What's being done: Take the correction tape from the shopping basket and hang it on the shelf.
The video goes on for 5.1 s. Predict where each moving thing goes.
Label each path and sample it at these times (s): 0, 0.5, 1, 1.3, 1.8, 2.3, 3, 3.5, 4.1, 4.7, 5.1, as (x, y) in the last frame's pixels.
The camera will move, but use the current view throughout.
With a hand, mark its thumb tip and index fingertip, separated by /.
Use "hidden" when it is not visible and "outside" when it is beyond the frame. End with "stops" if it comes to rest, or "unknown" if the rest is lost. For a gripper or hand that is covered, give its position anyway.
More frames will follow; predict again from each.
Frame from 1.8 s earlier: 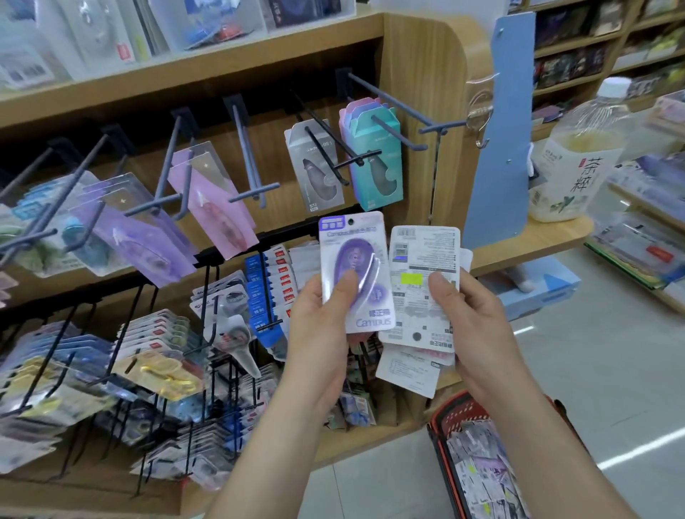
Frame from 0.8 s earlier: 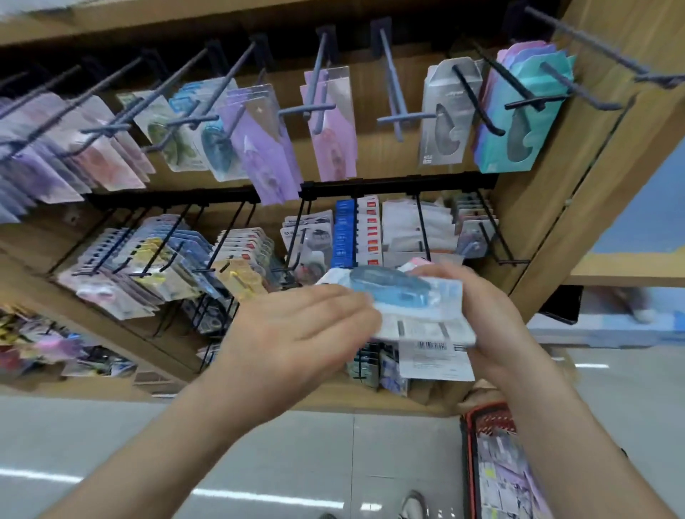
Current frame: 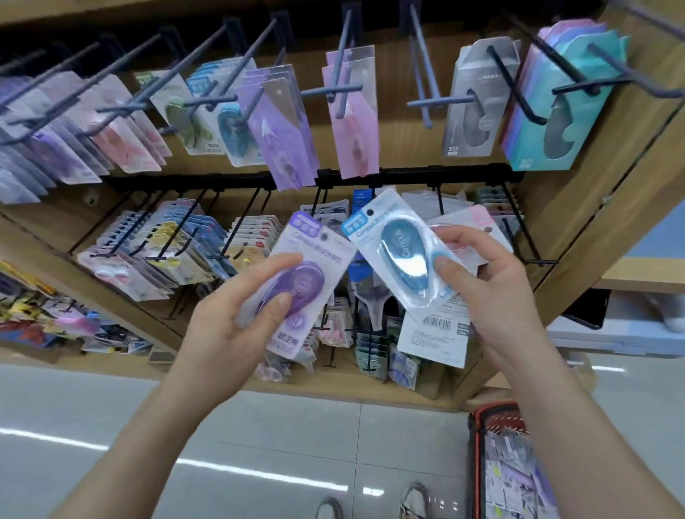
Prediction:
purple Campus correction tape pack: (299, 285) (312, 301) (193, 299) (35, 390) outside outside outside outside outside outside outside
blue Campus correction tape pack: (404, 253) (342, 267) (214, 342) (80, 424) (12, 380) (22, 310) outside outside outside outside (1, 260)
pink Campus correction tape pack: (471, 238) (405, 234) (280, 265) (134, 299) (68, 271) (50, 199) (32, 194) (70, 164) (83, 137) stops
slim lilac correction tape pack: (437, 330) (387, 343) (295, 346) (161, 369) (62, 336) (58, 270) outside outside (19, 202) (70, 218) (57, 226)
left hand: (293, 287)/(305, 263) (341, 269)/(340, 266) (214, 333)/(199, 300) (60, 421)/(99, 394) outside/(33, 348) (41, 315)/(24, 294) outside outside (0, 284)/outside outside (2, 259)/(19, 246)
right hand: (434, 256)/(432, 234) (380, 269)/(373, 248) (291, 262)/(288, 241) (114, 296)/(160, 223) (52, 275)/(77, 245) (35, 201)/(44, 183) (13, 183)/(24, 168) (62, 186)/(71, 178) (9, 188)/(37, 200) (76, 195)/(50, 195) (54, 190)/(69, 158)

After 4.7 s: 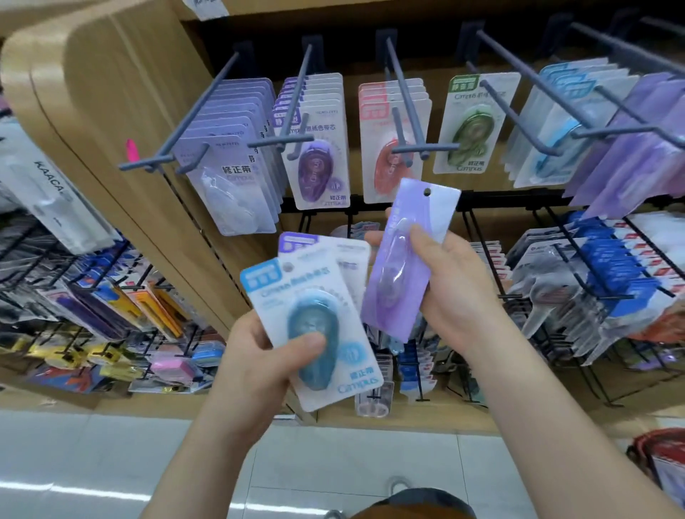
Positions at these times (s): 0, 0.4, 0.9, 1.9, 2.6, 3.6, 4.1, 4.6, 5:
purple Campus correction tape pack: (334, 268) (352, 261) (349, 246) (362, 271) (308, 239) (308, 183) (318, 168) stops
blue Campus correction tape pack: (312, 330) (339, 320) (333, 288) (278, 293) (270, 313) (225, 249) (273, 259) (327, 290) (411, 311)
slim lilac correction tape pack: (407, 259) (396, 270) (398, 293) (407, 270) (352, 240) (347, 251) (370, 266) (381, 303) (522, 350)
left hand: (340, 361)/(334, 304) (348, 319)/(355, 298) (333, 282)/(315, 252) (297, 294)/(295, 272) (292, 296)/(294, 296) (243, 233)/(262, 210) (281, 264)/(230, 191) (312, 237)/(304, 233) (419, 251)/(420, 259)
right hand: (407, 228)/(389, 230) (405, 223)/(430, 181) (383, 264)/(370, 261) (370, 275)/(367, 257) (314, 249)/(314, 233) (330, 215)/(338, 261) (343, 248)/(340, 267) (359, 328)/(366, 335) (492, 350)/(493, 300)

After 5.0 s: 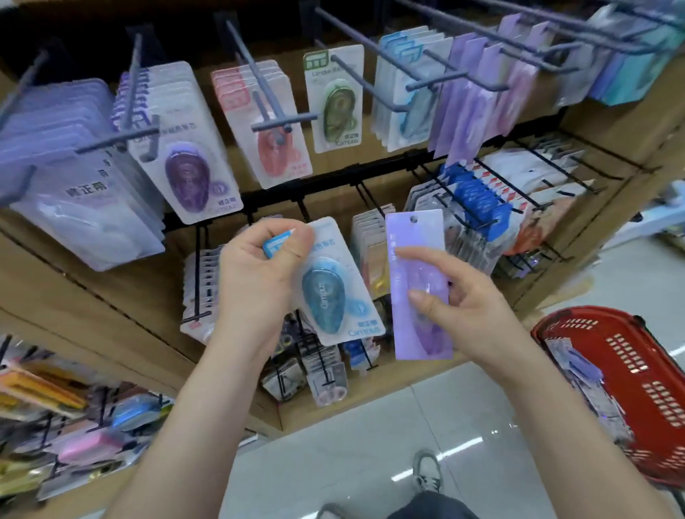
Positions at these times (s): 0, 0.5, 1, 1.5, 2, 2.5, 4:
blue Campus correction tape pack: (324, 285) (464, 252) (539, 188) (512, 208) (491, 219) (506, 190) (427, 104)
slim lilac correction tape pack: (420, 285) (524, 208) (552, 129) (526, 135) (478, 102) (467, 89) (467, 89)
left hand: (316, 226)/(317, 233) (492, 158)/(508, 172) (559, 80)/(559, 85) (514, 113)/(534, 121) (489, 122)/(498, 150) (524, 117)/(520, 133) (413, 89)/(417, 96)
right hand: (404, 296)/(391, 252) (528, 230)/(525, 190) (566, 180)/(536, 180) (566, 162)/(530, 181) (511, 122)/(509, 117) (504, 221)/(498, 220) (503, 203)/(494, 192)

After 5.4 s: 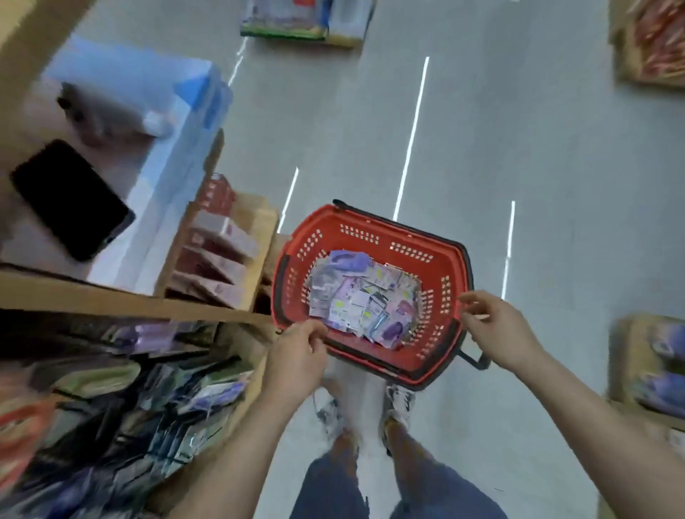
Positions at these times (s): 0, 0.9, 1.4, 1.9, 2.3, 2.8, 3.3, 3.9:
green Campus correction tape pack: hidden hidden hidden (336, 286) (349, 288) (361, 275) (322, 235) outside
slim light blue correction tape pack: hidden hidden (360, 294) (352, 271) (364, 269) (380, 236) (413, 232) (84, 475)
purple Campus correction tape pack: hidden (390, 331) (380, 300) (388, 279) (385, 268) (399, 223) (440, 200) (46, 400)
pink Campus correction tape pack with yellow sticker: hidden hidden hidden (377, 314) (368, 303) (373, 306) (385, 314) outside
left hand: (316, 342)/(327, 332) (369, 322)/(369, 289) (355, 303)/(358, 288) (348, 278)/(351, 262) (360, 277)/(357, 257) (361, 253)/(361, 236) (259, 229)/(260, 218) outside
right hand: (461, 317)/(456, 300) (397, 319)/(391, 312) (387, 304)/(388, 294) (388, 283)/(396, 259) (384, 274)/(374, 267) (377, 239)/(383, 238) (408, 239)/(408, 230) outside/(77, 471)

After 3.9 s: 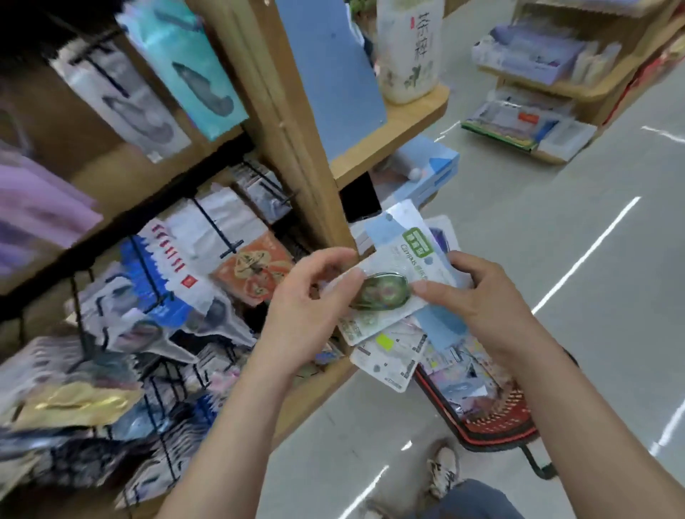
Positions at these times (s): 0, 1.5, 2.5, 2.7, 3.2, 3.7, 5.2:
green Campus correction tape pack: (383, 289) (25, 386) outside outside outside outside outside
slim light blue correction tape pack: (423, 268) (60, 342) outside outside outside outside outside
purple Campus correction tape pack: (441, 242) (74, 300) outside outside outside outside (87, 371)
pink Campus correction tape pack: hidden (27, 453) outside outside outside outside (91, 399)
pink Campus correction tape pack with yellow sticker: (390, 351) (92, 479) outside outside outside outside (90, 445)
left hand: (361, 271)/(362, 254) outside outside outside outside outside outside
right hand: (412, 284)/(414, 269) (56, 391)/(71, 344) outside outside outside outside (55, 320)/(112, 352)

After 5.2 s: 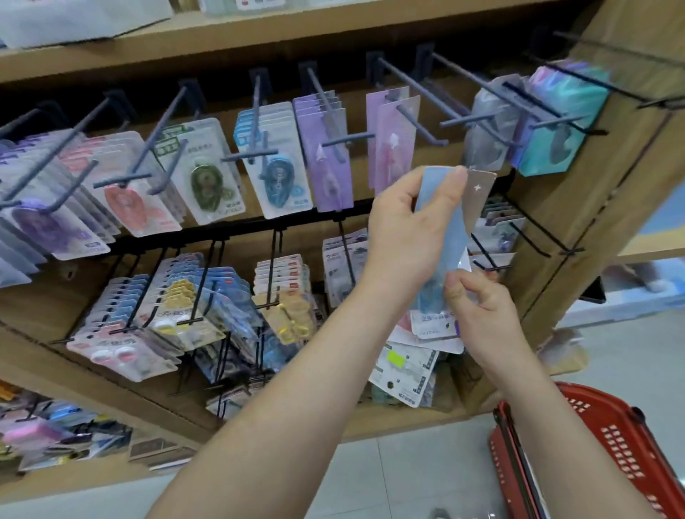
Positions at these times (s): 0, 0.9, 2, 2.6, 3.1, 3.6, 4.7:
slim light blue correction tape pack: (449, 235) (518, 211) (488, 143) (488, 143) (488, 143) (488, 143) hidden
purple Campus correction tape pack: (437, 310) (543, 254) (583, 234) (521, 246) (508, 236) (495, 235) (172, 337)
pink Campus correction tape pack: (420, 332) (495, 291) (503, 274) (481, 274) (505, 272) (501, 270) (170, 415)
pink Campus correction tape pack with yellow sticker: (405, 366) (492, 334) (495, 330) (457, 329) (455, 264) (449, 292) (100, 423)
left hand: (453, 175)/(462, 192) (515, 203)/(485, 153) (496, 267)/(480, 255) (468, 289)/(436, 258) (429, 280)/(476, 264) (441, 270)/(401, 230) (50, 435)/(71, 425)
right hand: (449, 263)/(438, 305) (541, 224)/(511, 235) (550, 255)/(574, 237) (506, 266)/(488, 250) (507, 255)/(495, 247) (484, 285)/(472, 254) (174, 344)/(159, 359)

